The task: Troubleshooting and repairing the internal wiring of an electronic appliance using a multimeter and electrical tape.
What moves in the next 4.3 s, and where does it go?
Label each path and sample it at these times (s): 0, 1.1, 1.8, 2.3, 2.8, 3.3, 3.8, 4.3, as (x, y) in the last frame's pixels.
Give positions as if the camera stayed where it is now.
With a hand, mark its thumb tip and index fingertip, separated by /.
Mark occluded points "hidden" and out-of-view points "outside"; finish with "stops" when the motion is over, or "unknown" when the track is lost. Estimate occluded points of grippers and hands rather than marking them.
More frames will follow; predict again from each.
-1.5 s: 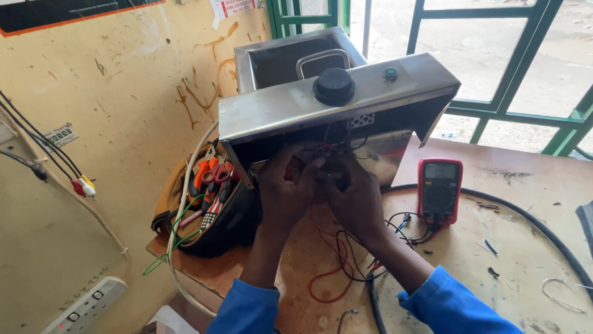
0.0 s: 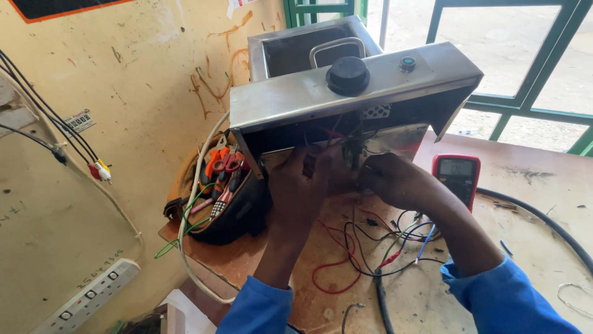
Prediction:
thick black power cable: (491, 194) (359, 203) (349, 195) (391, 199) (343, 202) stops
bundle of thin appliance wires: (332, 137) (333, 130) (336, 125) (336, 122) (334, 123) (334, 124) (335, 126) (337, 129)
left hand: (332, 148)/(320, 152) (326, 116)/(319, 124) (335, 132)/(334, 136) (337, 137)/(344, 139) (340, 122)/(332, 122) (351, 119)/(338, 121) (348, 126)/(331, 124) (357, 129)/(332, 131)
right hand: (361, 173)/(361, 177) (347, 144)/(339, 167) (338, 141)/(326, 155) (334, 158)/(323, 170) (355, 138)/(352, 161) (395, 105)/(388, 120) (386, 105)/(386, 123) (396, 109)/(389, 121)

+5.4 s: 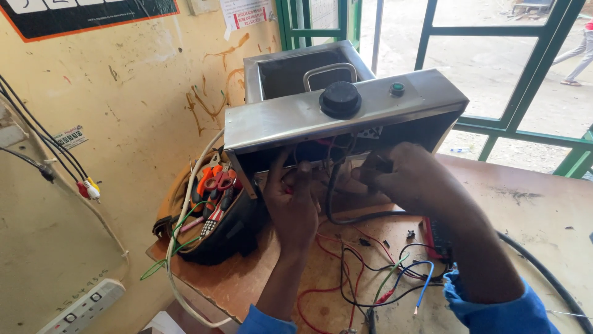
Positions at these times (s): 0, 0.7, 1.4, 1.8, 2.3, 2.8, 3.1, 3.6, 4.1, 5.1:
left hand: (305, 164)/(294, 147) (326, 158)/(318, 158) (328, 164)/(315, 173) (322, 139)/(317, 141) (314, 145)/(312, 141) (319, 155)/(305, 150) (322, 171)/(312, 166) (325, 146)/(315, 161) (328, 160)/(324, 169) (324, 166)/(322, 168)
right hand: (360, 170)/(362, 173) (325, 160)/(326, 170) (334, 153)/(351, 175) (343, 159)/(339, 171) (356, 151)/(347, 166) (351, 163)/(345, 174) (357, 167)/(351, 178) (358, 156)/(371, 168) (369, 147)/(382, 171) (388, 139)/(388, 150)

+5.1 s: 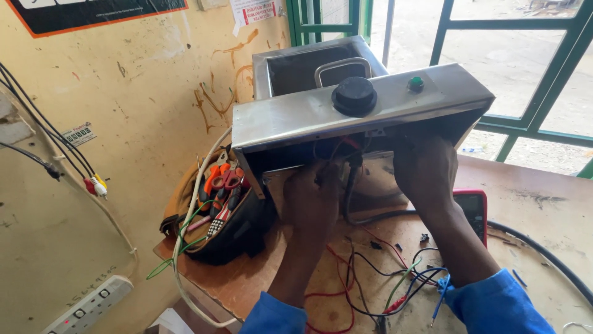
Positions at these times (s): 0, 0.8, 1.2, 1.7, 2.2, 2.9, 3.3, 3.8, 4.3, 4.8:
left hand: (335, 164)/(334, 166) (330, 142)/(321, 140) (330, 156)/(330, 155) (329, 140)/(334, 157) (331, 157)/(332, 145) (320, 154)/(322, 148) (328, 166)/(327, 151) (325, 149)/(326, 140) (340, 177)/(317, 157) (320, 204)/(328, 207)
right hand: (403, 137)/(403, 148) (384, 140)/(388, 149) (354, 151)/(364, 154) (351, 148)/(361, 153) (356, 137)/(370, 154) (351, 139)/(366, 156) (343, 137)/(361, 155) (342, 138)/(361, 157) (364, 192)/(377, 198) (329, 235)/(326, 218)

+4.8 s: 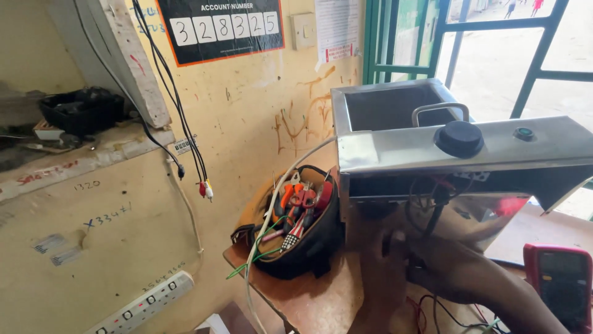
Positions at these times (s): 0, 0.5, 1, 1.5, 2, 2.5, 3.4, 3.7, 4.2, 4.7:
red electrical tape roll: (324, 196) (324, 196) (327, 190) (285, 169) (270, 194) (308, 243) (475, 231) (470, 251) (508, 237) (497, 246)
red-handled scissors: (302, 199) (302, 199) (305, 196) (307, 192) (310, 188) (367, 258) (518, 220) (499, 247) (539, 226) (532, 227)
left hand: (398, 234)/(405, 238) (332, 234)/(340, 237) (323, 193)/(320, 177) (272, 160)/(283, 150) (260, 179)/(265, 175) (281, 224)/(302, 213) (450, 233)/(461, 211) (482, 261)/(472, 241) (502, 244)/(512, 223) (491, 245)/(496, 228)
right hand: (403, 266)/(398, 248) (371, 289)/(373, 283) (315, 259)/(311, 251) (277, 217)/(286, 193) (294, 210)/(302, 208) (387, 274)/(386, 275) (494, 236)/(485, 213) (477, 259)/(481, 233) (511, 248)/(508, 214) (494, 245)/(508, 218)

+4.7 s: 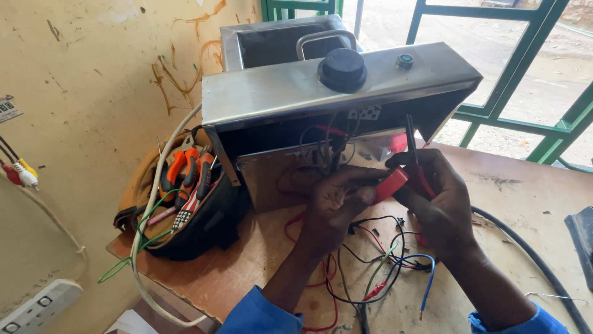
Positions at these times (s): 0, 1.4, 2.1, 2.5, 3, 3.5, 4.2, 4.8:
red electrical tape roll: (387, 186) (368, 171) (367, 172) (370, 174) (379, 186) (389, 204) (394, 199) (396, 200)
red-handled scissors: (416, 162) (407, 164) (418, 162) (401, 170) (410, 161) (429, 146) (433, 153) (443, 142)
left hand: (380, 188)/(385, 169) (378, 186)/(377, 186) (373, 189)/(373, 188) (371, 189)/(372, 191) (379, 190)/(388, 168) (401, 211)/(396, 198) (397, 201)/(410, 191) (401, 203)/(403, 185)
right hand: (386, 186)/(397, 157) (387, 179)/(392, 160) (391, 173)/(405, 162) (398, 177)/(402, 166) (402, 182)/(391, 167) (430, 174)/(412, 161) (432, 180)/(419, 169) (430, 163)/(432, 158)

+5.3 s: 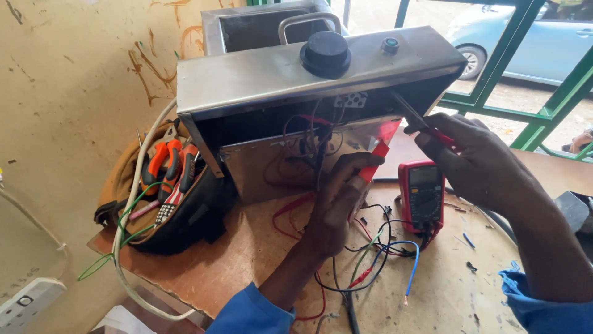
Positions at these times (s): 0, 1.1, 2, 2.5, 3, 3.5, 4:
red electrical tape roll: (365, 178) (368, 180) (236, 164) (149, 154) (157, 152) (163, 149) (167, 153)
red-handled scissors: (431, 130) (420, 186) (433, 189) (190, 215) hidden hidden hidden
strip of red tape: (380, 151) (386, 139) (406, 187) (138, 111) (152, 117) (154, 116) (129, 101)
left hand: (358, 179)/(381, 167) (376, 194)/(379, 143) (382, 230)/(395, 198) (151, 142)/(147, 113) (155, 134)/(152, 110) (164, 144)/(149, 109) (141, 123)/(121, 89)
right hand: (423, 136)/(412, 131) (447, 204)/(416, 181) (460, 207)/(455, 195) (188, 245)/(202, 239) (184, 185)/(192, 179) (164, 147)/(180, 141) (171, 153)/(183, 144)

